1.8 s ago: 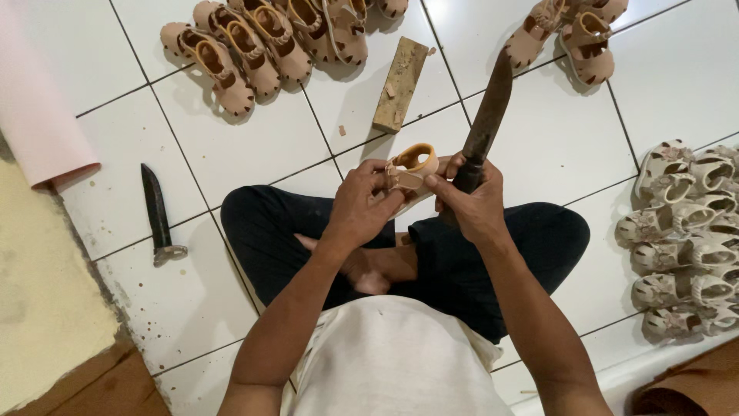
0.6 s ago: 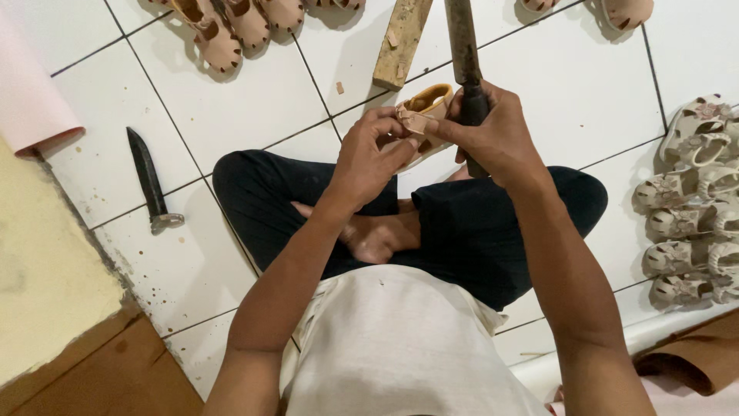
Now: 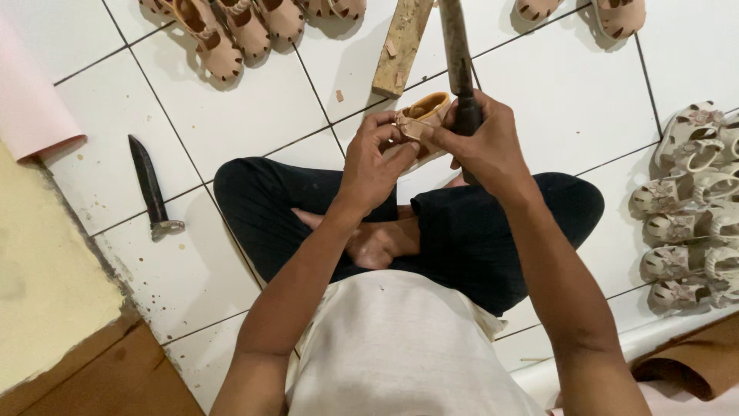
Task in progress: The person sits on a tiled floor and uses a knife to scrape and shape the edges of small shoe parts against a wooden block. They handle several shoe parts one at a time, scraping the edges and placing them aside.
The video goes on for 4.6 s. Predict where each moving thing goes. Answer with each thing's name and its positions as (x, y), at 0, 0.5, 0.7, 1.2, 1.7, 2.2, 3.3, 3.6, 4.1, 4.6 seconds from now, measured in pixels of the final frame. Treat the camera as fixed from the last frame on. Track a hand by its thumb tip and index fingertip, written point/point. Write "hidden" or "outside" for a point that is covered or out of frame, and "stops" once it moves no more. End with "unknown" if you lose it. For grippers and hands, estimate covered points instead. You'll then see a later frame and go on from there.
large knife with dark handle: (460, 69) (428, 97) (433, 86) (423, 59) outside (398, 43) (475, 101) (463, 75) (467, 99) (470, 104)
wooden block: (402, 44) (402, 44) (402, 44) (402, 44) (402, 44) (405, 25) (377, 68) stops
small tan sandal with white sole: (421, 127) (397, 144) (397, 137) (385, 133) (378, 143) (376, 171) (386, 152) (387, 158) (399, 157) (404, 146)
left hand: (416, 145)/(408, 149) (395, 131)/(390, 131) (395, 107)/(388, 107) (378, 136)/(374, 135) (367, 152)/(366, 150) (366, 179)/(363, 177) (385, 165)/(374, 151) (390, 202)/(375, 153) (392, 207)/(388, 156) (401, 176)/(391, 162)
right hand: (423, 130)/(447, 123) (407, 148)/(429, 137) (405, 123)/(428, 128) (400, 98)/(423, 108) (429, 26)/(456, 42) (374, 70)/(409, 65) (403, 155)/(434, 151) (422, 138)/(451, 136) (421, 153)/(448, 140) (417, 149)/(450, 141)

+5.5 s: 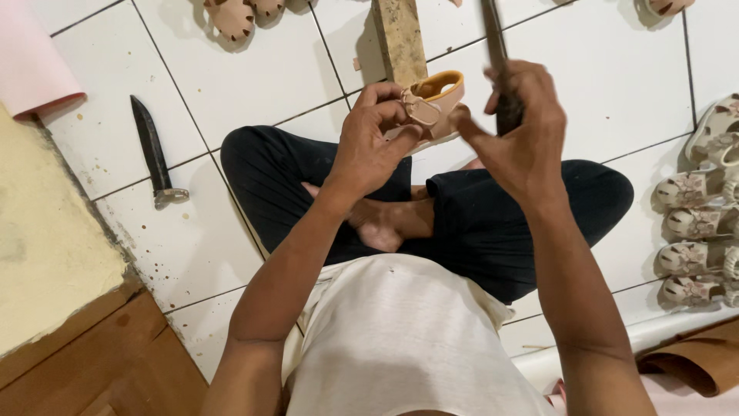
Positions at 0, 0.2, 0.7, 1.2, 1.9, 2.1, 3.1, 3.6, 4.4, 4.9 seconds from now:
large knife with dark handle: (499, 58) (453, 90) (454, 66) (454, 62) (446, 114) (447, 114) (444, 110) (442, 107) (442, 104) (435, 100)
small tan sandal with white sole: (427, 112) (425, 129) (411, 121) (413, 109) stops
left hand: (422, 129)/(411, 128) (416, 129)/(412, 129) (403, 89)/(397, 89) (404, 90)/(384, 90) (405, 90)/(389, 97) stops
right hand: (441, 126)/(470, 105) (437, 146)/(455, 109) (424, 98)/(445, 115) (441, 101)/(455, 98) (463, 124)/(466, 129) (465, 125)/(467, 130) (463, 129)/(475, 118) (462, 127)/(474, 114) (462, 124)/(471, 109) (456, 120)/(468, 104)

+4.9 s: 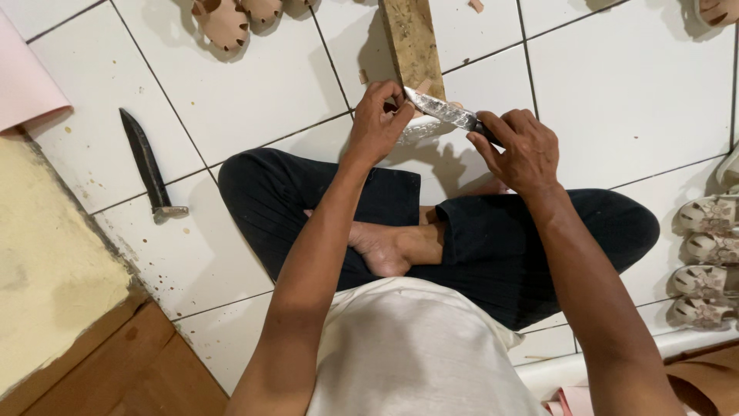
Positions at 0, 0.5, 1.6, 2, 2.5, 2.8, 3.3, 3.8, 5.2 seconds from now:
large knife with dark handle: (448, 113) (445, 108) (446, 109) (452, 110) (448, 104) (438, 99) (445, 90) (473, 107) (508, 81)
small tan sandal with white sole: (423, 128) (419, 122) (421, 130) (424, 128) (424, 128) (424, 129) (426, 128) (428, 128) (430, 153)
left hand: (411, 105)/(402, 105) (412, 101)/(402, 102) (412, 106)/(400, 106) (416, 106)/(404, 107) (415, 106)/(401, 110) (415, 108)/(403, 108) (422, 97)/(405, 106) (421, 97)/(406, 107) (435, 169)/(426, 173)
right hand: (470, 137)/(483, 119) (467, 131)/(478, 115) (467, 133)/(479, 117) (472, 135)/(483, 119) (468, 128)/(480, 111) (462, 122)/(471, 108) (470, 106)/(475, 101) (495, 127)/(499, 123) (472, 141)/(481, 138)

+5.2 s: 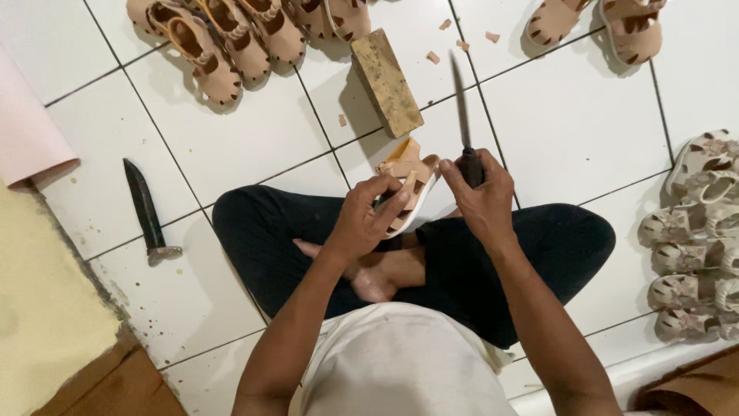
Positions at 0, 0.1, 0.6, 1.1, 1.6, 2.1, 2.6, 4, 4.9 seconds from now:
large knife with dark handle: (463, 118) (471, 122) (454, 158) (614, 100) (523, 106) outside outside (456, 117) (449, 103)
wooden block: (387, 83) (387, 83) (387, 83) (387, 83) (379, 66) (366, 90) (368, 84) (357, 91) (357, 91)
small tan sandal with white sole: (406, 185) (409, 182) (404, 176) (574, 47) stops
small tan sandal with white sole: hidden hidden outside outside outside outside outside (388, 178) (398, 192)
left hand: (408, 195)/(400, 200) (416, 202)/(407, 201) (413, 192)/(394, 162) (408, 195)/(393, 160) (386, 123)/(402, 100) (369, 151)/(387, 124) (368, 149)/(391, 114) (385, 194)/(383, 173) (396, 241)/(385, 187)
right hand: (439, 170)/(447, 167) (444, 173)/(445, 176) (418, 194)/(429, 192) (567, 119)/(564, 126) (498, 138)/(503, 147) (427, 29)/(444, 22) outside (405, 199)/(429, 187) (418, 192)/(443, 181)

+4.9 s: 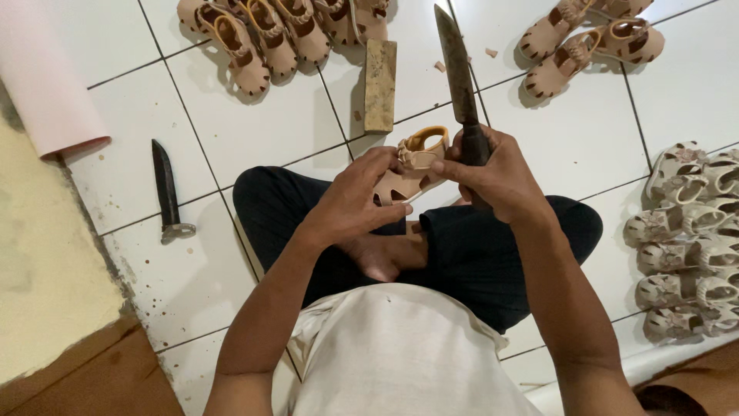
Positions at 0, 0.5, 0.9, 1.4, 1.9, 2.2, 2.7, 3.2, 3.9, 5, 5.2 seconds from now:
large knife with dark handle: (461, 87) (461, 95) (456, 97) (428, 135) (413, 118) (419, 106) (417, 113) (417, 108) (411, 146) (408, 150) (404, 148)
small tan sandal with white sole: (411, 169) (414, 154) (412, 156) (403, 161) (383, 174) (387, 151) stops
left hand: (409, 210)/(400, 163) (412, 176)/(406, 168) (411, 176)/(407, 164) (397, 172)/(393, 172) (375, 150)/(373, 148) (377, 125)/(374, 122) (377, 130)/(372, 125) (382, 131)/(363, 139) (381, 131)/(363, 140) stops
right hand: (431, 164)/(453, 157) (424, 160)/(448, 156) (419, 161)/(442, 157) (414, 174)/(428, 144) (394, 162)/(413, 161) (397, 138)/(413, 145) (394, 148)/(413, 154) (399, 145)/(416, 150) (424, 161)/(425, 162) (419, 166)/(424, 157) (418, 171)/(422, 150)

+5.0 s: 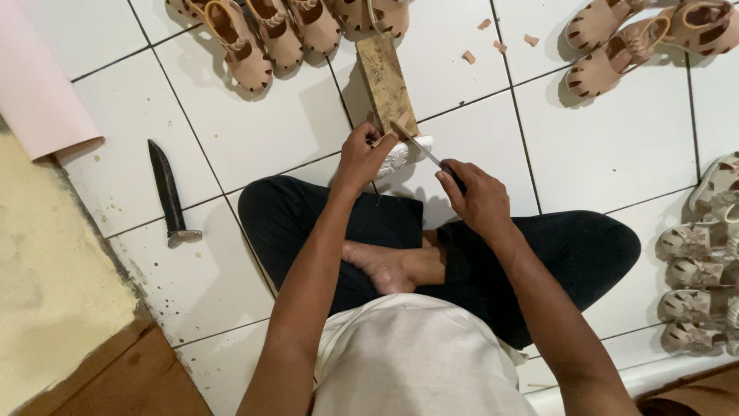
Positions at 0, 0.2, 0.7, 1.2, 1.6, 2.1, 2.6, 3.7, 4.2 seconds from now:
large knife with dark handle: (427, 155) (423, 153) (421, 153) (421, 150) (419, 144) (421, 141) (427, 146) (428, 140) (416, 126)
right hand: (439, 174)/(445, 162) (437, 178)/(444, 156) (437, 182)/(445, 157) (439, 179)/(446, 154) (437, 172)/(445, 148) (439, 170)/(446, 145) (443, 172)/(449, 147) (446, 169)/(454, 143) (435, 155)/(441, 129)

